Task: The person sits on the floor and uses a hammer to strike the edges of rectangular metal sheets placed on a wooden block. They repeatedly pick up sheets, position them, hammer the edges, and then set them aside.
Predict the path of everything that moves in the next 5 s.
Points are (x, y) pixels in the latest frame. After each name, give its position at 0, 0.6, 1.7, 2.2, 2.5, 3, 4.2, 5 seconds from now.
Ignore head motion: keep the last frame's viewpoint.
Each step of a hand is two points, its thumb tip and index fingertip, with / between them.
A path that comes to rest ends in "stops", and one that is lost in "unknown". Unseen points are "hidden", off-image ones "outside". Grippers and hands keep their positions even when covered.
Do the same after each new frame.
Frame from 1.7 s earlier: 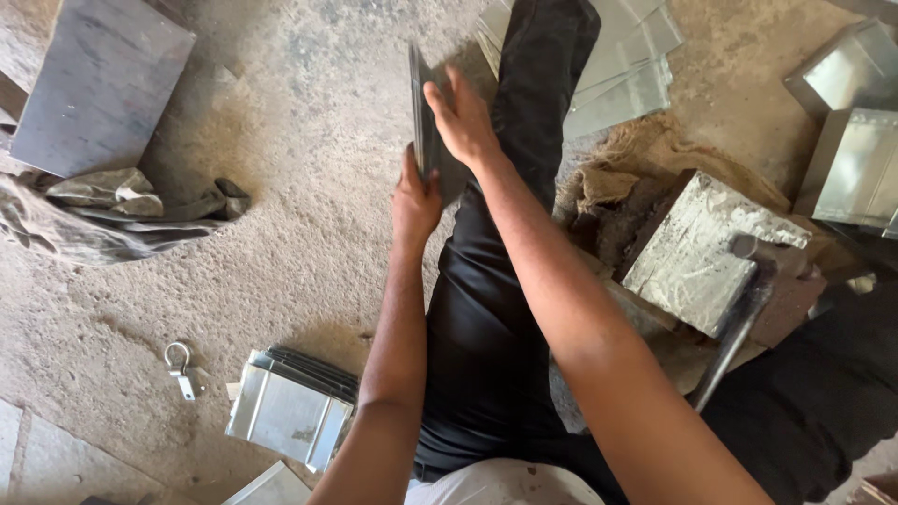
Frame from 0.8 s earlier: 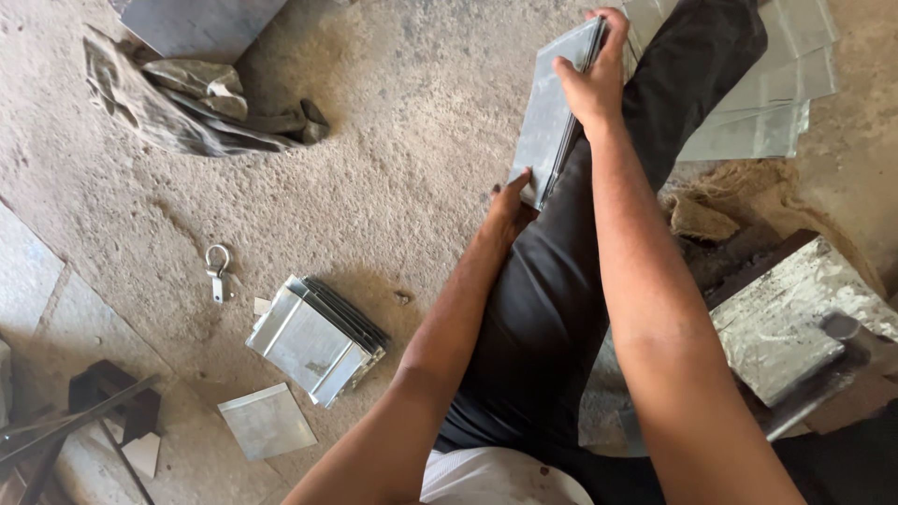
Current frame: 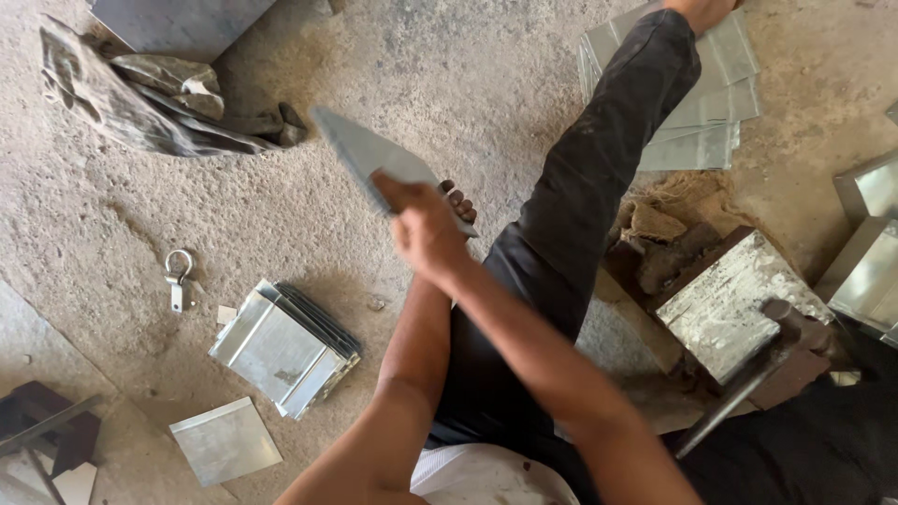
stack of flat metal sheets: (386, 168) (409, 219) (410, 250) (376, 197) (394, 196) (416, 180) stops
left hand: (413, 199)/(444, 180) (342, 240)/(394, 223) (376, 271)/(371, 263) (342, 228)/(332, 225) (367, 193)/(312, 177) (427, 181)/(386, 140) (455, 354)/(456, 323) (435, 248)/(419, 230)
right hand: (395, 202)/(383, 178) (387, 248)/(366, 231) (442, 218)/(457, 218) (433, 188)/(433, 158) (443, 197)/(451, 171) (436, 244)/(447, 234) (755, 410)/(737, 381) (763, 386)/(742, 358)

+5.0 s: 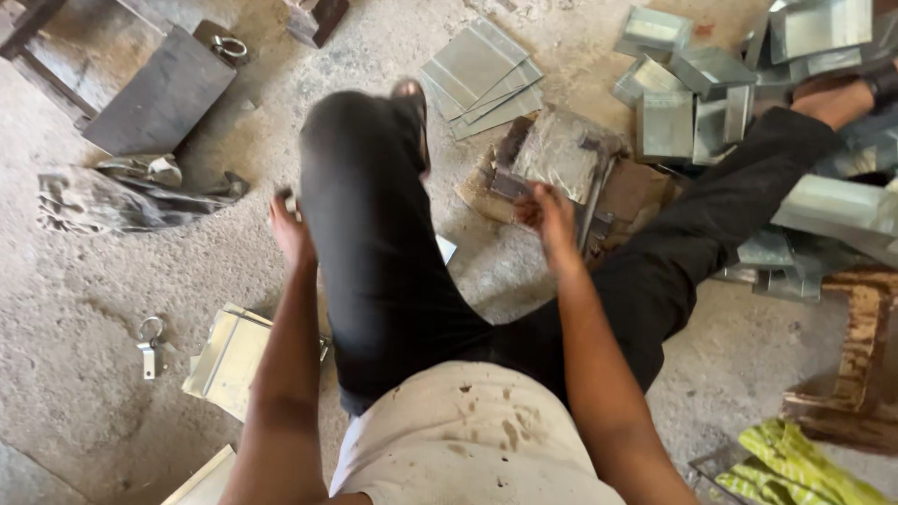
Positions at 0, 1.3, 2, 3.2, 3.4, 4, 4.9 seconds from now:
second stack of flat metal sheets: (480, 76) (480, 76) (480, 76) (457, 79) (450, 88) (392, 87) (389, 108)
left hand: (307, 207)/(295, 203) (430, 201)/(422, 177) (488, 113)/(479, 71) (443, 119)/(442, 101) (436, 96)/(431, 81) (388, 44)/(357, 27) (350, 73)/(348, 67)
right hand: (541, 187)/(531, 185) (480, 215)/(465, 224) (489, 109)/(476, 118) (441, 107)/(451, 103) (452, 104)/(451, 104) (406, 103)/(412, 111) (404, 90)/(423, 98)

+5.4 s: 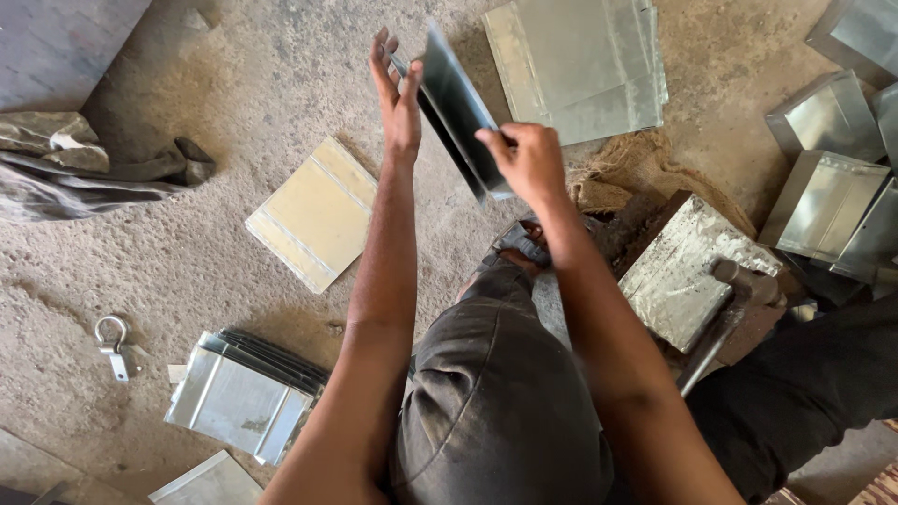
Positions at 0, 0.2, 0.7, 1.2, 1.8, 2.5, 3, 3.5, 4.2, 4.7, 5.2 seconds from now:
flat metal sheet: hidden hidden (583, 62) (583, 62) (576, 28) hidden hidden hidden hidden hidden hidden
flat metal sheet: hidden hidden hidden hidden hidden (603, 81) (603, 81) (601, 84) (500, 86) hidden hidden
left hand: (415, 64)/(378, 35) (404, 69)/(365, 41) (423, 57)/(390, 30) (430, 60)/(413, 39) (417, 53)/(401, 39) (421, 53)/(394, 33) (426, 52)/(396, 39) (420, 56)/(395, 38) (417, 52)/(401, 34) (452, 59)/(414, 28) (447, 54)/(402, 29)
right hand: (480, 133)/(492, 151) (509, 108)/(512, 127) (468, 136)/(466, 144) (589, 93)/(590, 109) (597, 44)/(632, 24) (486, 111)/(489, 117) (587, 116)/(585, 131) (582, 124)/(587, 133) (525, 107)/(529, 86) (608, 122)/(604, 124) (600, 97)/(611, 115)

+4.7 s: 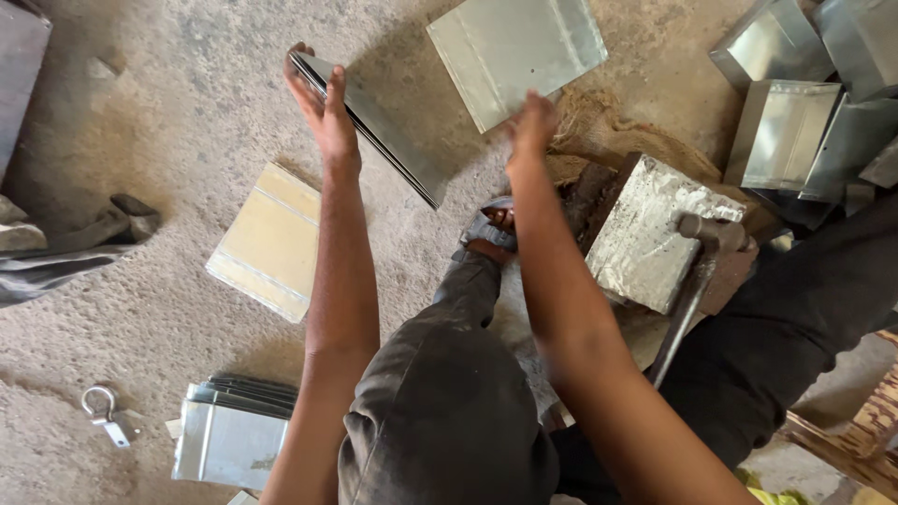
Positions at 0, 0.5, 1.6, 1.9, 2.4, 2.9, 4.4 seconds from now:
second stack of flat metal sheets: (372, 129) (378, 114) (262, 162) (256, 170) (303, 154) (255, 216) (139, 321)
left hand: (339, 70)/(292, 45) (333, 65)/(283, 48) (288, 69)/(254, 47) (262, 58)/(291, 55) (288, 21)/(297, 24) (284, 154)/(253, 138) (225, 269)/(187, 298)
right hand: (525, 93)/(525, 95) (515, 67)/(533, 82) (389, 130)/(382, 120) (414, 237)/(426, 157) (416, 175)/(421, 172) (408, 188)/(420, 168) (337, 196)/(334, 188)

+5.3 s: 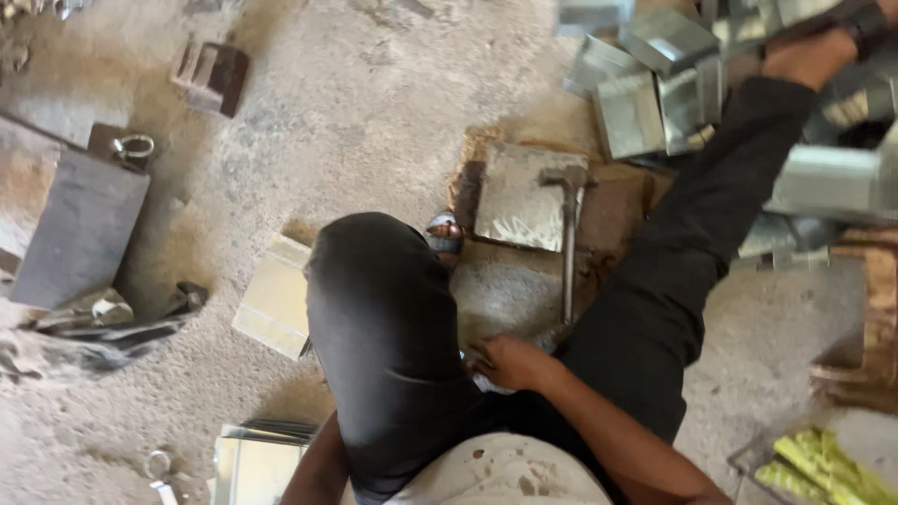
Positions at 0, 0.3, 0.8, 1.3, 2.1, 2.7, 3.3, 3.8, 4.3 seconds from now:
left hand: (382, 315)/(353, 305) (375, 318)/(344, 314) (378, 330)/(348, 329) (397, 313)/(367, 309) (369, 319)/(339, 309) (373, 300)/(344, 288) (379, 316)/(353, 304) (394, 324)/(371, 307) (405, 315)/(389, 288)
right hand: (471, 367)/(471, 352) (493, 368)/(488, 347) (492, 325)/(489, 304) (489, 340)/(484, 320) (488, 322)/(487, 300) (490, 316)/(488, 296) (455, 293)/(454, 273) (491, 313)/(489, 295) (491, 299)/(489, 283)

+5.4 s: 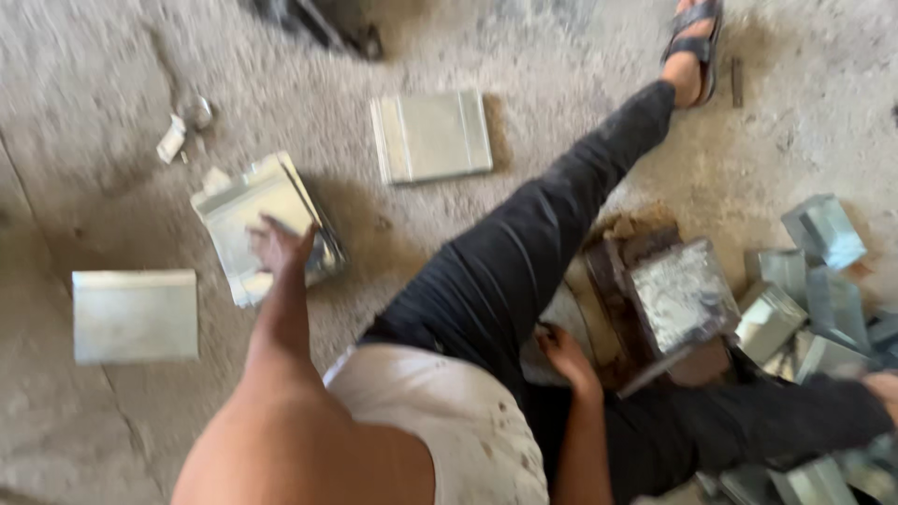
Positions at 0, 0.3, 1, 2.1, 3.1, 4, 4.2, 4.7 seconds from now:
bunch of metal sheets with folded edges: (262, 227) (262, 227) (302, 223) (375, 219) (500, 186) (520, 202) (522, 202) (382, 217)
left hand: (330, 258)/(286, 248) (305, 240)/(253, 245) (302, 236)/(241, 242) (340, 224)/(317, 211) (451, 182)/(445, 156) (463, 210)/(434, 173) (470, 197)/(447, 175) (313, 217)/(298, 211)
right hand: (540, 334)/(541, 323) (550, 349)/(551, 341) (588, 310)/(587, 304) (479, 226)/(475, 223) (493, 230)/(487, 226) (711, 422)/(703, 413) (681, 387)/(675, 377) (663, 324)/(654, 318)

